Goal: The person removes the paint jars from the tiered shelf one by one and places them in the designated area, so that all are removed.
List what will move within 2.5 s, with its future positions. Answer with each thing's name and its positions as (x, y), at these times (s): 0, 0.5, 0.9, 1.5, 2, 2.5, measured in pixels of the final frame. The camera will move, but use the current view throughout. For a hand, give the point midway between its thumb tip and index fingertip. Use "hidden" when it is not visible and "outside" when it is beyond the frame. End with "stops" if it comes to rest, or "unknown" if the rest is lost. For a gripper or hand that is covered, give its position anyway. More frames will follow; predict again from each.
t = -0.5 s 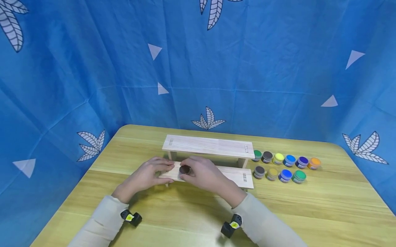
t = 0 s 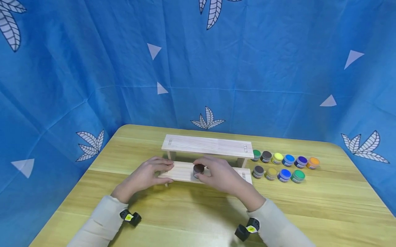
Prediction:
brown paint jar: (199, 171) (213, 170) (230, 170) (255, 170) (279, 168) (299, 167)
right hand: (196, 169) (210, 168) (226, 167) (252, 167) (275, 166) (297, 164)

